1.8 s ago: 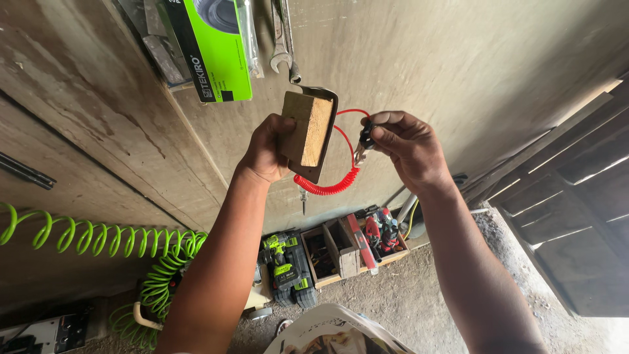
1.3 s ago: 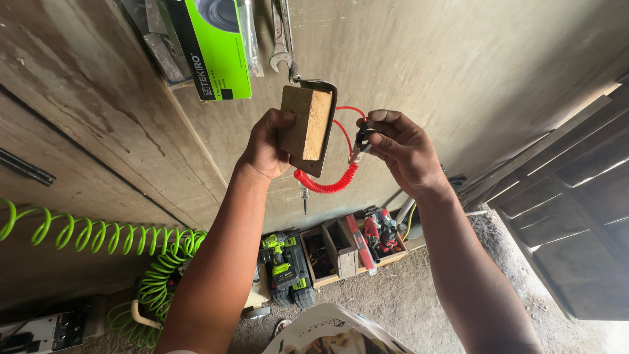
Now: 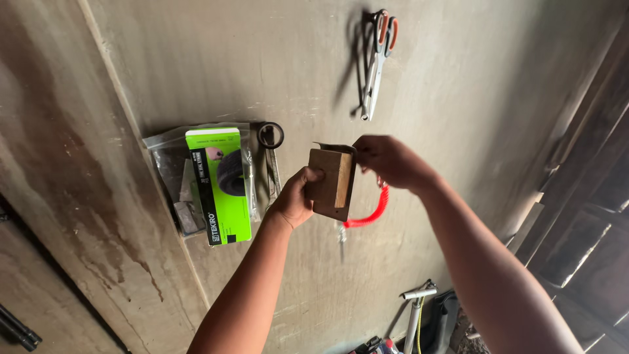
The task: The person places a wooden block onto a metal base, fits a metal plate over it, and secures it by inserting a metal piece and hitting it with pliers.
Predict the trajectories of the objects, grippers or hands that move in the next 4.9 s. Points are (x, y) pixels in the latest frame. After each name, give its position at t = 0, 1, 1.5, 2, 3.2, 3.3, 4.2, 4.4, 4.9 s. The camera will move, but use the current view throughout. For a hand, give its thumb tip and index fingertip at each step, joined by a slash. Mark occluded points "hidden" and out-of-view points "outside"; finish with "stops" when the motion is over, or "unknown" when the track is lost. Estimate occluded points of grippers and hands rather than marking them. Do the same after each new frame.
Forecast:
wooden block: (328, 178) (374, 16) (357, 64) (337, 116) outside outside outside stops
bent metal plate: (340, 195) (380, 45) (366, 85) (350, 133) outside outside outside outside outside
circuit tester with red coiled cord: (366, 216) (391, 71) (391, 79) (404, 82) hidden hidden hidden hidden hidden
left hand: (317, 173)/(332, 169) (375, 3)/(379, 5) (359, 58)/(354, 55) (338, 114)/(333, 109) outside outside outside outside outside
right hand: (356, 156)/(354, 164) outside (401, 13)/(395, 8) (446, 24)/(444, 23) outside outside outside outside outside

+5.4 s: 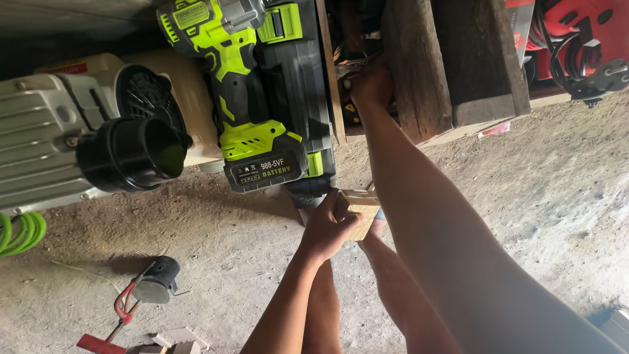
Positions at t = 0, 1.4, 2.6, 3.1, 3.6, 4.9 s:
wooden block: (358, 218) (330, 256) (431, 340) hidden hidden hidden
bent metal plate: (361, 199) (329, 231) (452, 321) outside hidden hidden
red-handled pliers: hidden (365, 103) (469, 251) hidden hidden hidden
left hand: (361, 215)/(346, 211) (329, 249)/(322, 240) (431, 333)/(435, 296) unknown
right hand: (354, 79)/(361, 73) (395, 81)/(392, 84) (490, 306)/(454, 282) unknown

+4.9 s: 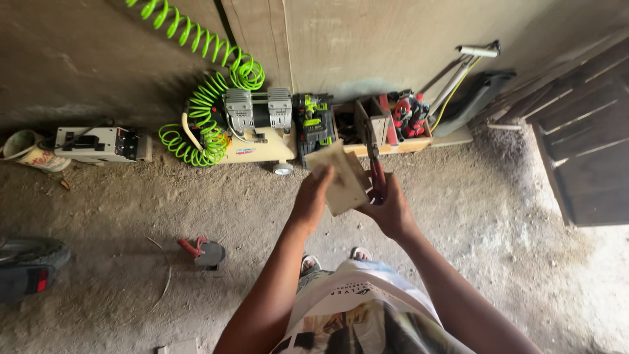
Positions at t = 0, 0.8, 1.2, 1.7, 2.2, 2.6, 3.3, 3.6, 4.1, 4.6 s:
wooden block: (356, 173) (361, 113) (378, 106) (390, 106) (406, 108) (417, 101) (415, 97) (423, 97) (424, 98) (426, 89)
bent metal plate: (336, 178) (371, 144) (388, 143) (400, 147) (404, 153) (414, 153) (414, 145) (420, 146) (416, 143) (423, 136)
red-handled pliers: (375, 165) (415, 170) (429, 170) (435, 178) (434, 181) (439, 179) (443, 176) (445, 177) (451, 172) (447, 171)
left hand: (331, 172)/(340, 173) (353, 145)/(375, 125) (365, 144)/(392, 120) (384, 141)/(404, 122) (403, 145)/(427, 132) (420, 142)/(431, 121) (413, 133)/(433, 121) (426, 137)/(437, 117) (409, 138)/(440, 123) (420, 132)/(446, 115)
right hand: (353, 203)/(370, 180) (432, 197)/(431, 203) (442, 203)/(444, 204) (445, 204)/(442, 193) (439, 208)/(431, 205) (444, 209)/(436, 207) (450, 209)/(438, 193) (448, 204)/(440, 198) (458, 199)/(449, 183) (457, 199)/(443, 176)

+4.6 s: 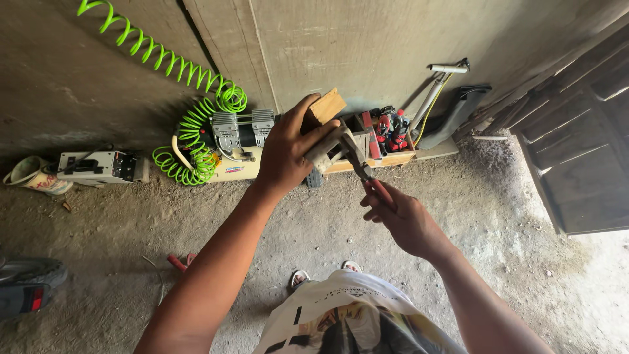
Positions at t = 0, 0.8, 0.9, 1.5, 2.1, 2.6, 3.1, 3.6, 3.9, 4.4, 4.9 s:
red-handled pliers: (368, 177) (360, 178) (359, 179) (360, 181) (356, 184) (356, 186) (351, 187) (352, 189) (350, 187) stops
left hand: (328, 143)/(344, 128) (317, 139)/(337, 122) (320, 140)/(338, 123) (321, 141)/(341, 125) (323, 145)/(338, 126) (325, 150)/(336, 131) (310, 155)/(338, 128) (309, 154)/(336, 129) (308, 154)/(335, 127) (321, 142)/(340, 127) (308, 147)/(336, 125)
right hand: (374, 201)/(367, 182) (362, 204)/(357, 197) (363, 206)/(360, 195) (364, 207)/(360, 189) (361, 206)/(355, 193) (361, 208)/(357, 199) (355, 212)/(349, 197) (356, 212)/(354, 211) (356, 215)/(350, 196) (350, 216)/(346, 198) (350, 214)/(350, 197)

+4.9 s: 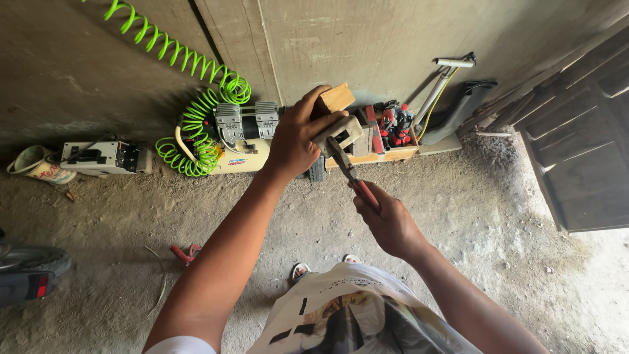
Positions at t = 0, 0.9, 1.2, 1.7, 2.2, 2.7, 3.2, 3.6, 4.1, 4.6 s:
wooden block: (335, 99) (337, 95) (338, 99) (338, 97) (340, 96) (332, 108) (331, 112) (315, 107) (347, 143) (368, 147)
bent metal plate: (338, 135) (341, 129) (342, 132) (343, 131) (343, 129) (331, 141) (329, 145) (313, 132) (322, 156) (296, 151)
red-handled pliers: (353, 177) (348, 181) (351, 177) (351, 178) (350, 175) (368, 167) (367, 168) (365, 171) (384, 147) (410, 147)
left hand: (316, 135)/(345, 113) (333, 129)/(348, 107) (332, 129)/(351, 113) (342, 130)/(352, 113) (344, 130)/(350, 110) (331, 137)/(342, 120) (333, 144)/(343, 125) (326, 135)/(328, 119) (314, 140)/(324, 133) (288, 139)/(295, 127)
right hand: (357, 203)/(357, 187) (356, 211)/(351, 190) (359, 206)/(356, 185) (355, 202)/(354, 193) (358, 204)/(356, 183) (373, 193)/(371, 176) (369, 191)/(365, 188) (378, 194)/(370, 186) (367, 168)/(367, 176) (392, 165)/(386, 162)

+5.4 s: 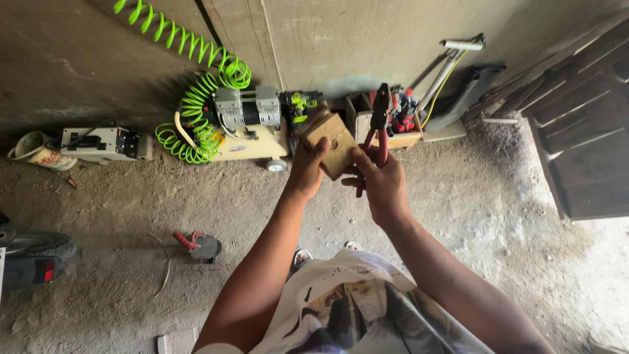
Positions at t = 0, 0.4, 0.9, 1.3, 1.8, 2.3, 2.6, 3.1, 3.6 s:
wooden block: (332, 146) (333, 144) (334, 135) (341, 147) (342, 152) (338, 153) (335, 153) (329, 153) (325, 166)
bent metal plate: (316, 120) (320, 119) (358, 155) (369, 168) (366, 173) (361, 173) (360, 174) (357, 146) (348, 164)
red-handled pliers: (377, 133) (382, 131) (392, 135) (393, 131) (393, 135) (376, 136) (374, 136) (382, 141) (394, 130)
left hand: (321, 137)/(323, 118) (331, 138)/(327, 118) (325, 135)/(311, 116) (340, 148)/(315, 116) (348, 163)/(320, 112) (356, 187)/(314, 113) (354, 185)/(326, 130) (353, 155)/(318, 146) (340, 166)/(326, 161)
right hand: (358, 150)/(353, 149) (356, 151)/(358, 149) (362, 159)/(365, 154) (371, 164)/(373, 150) (359, 173)/(371, 157) (357, 177)/(360, 159) (363, 171)/(362, 164) (350, 172)/(361, 158) (370, 167)/(374, 151)

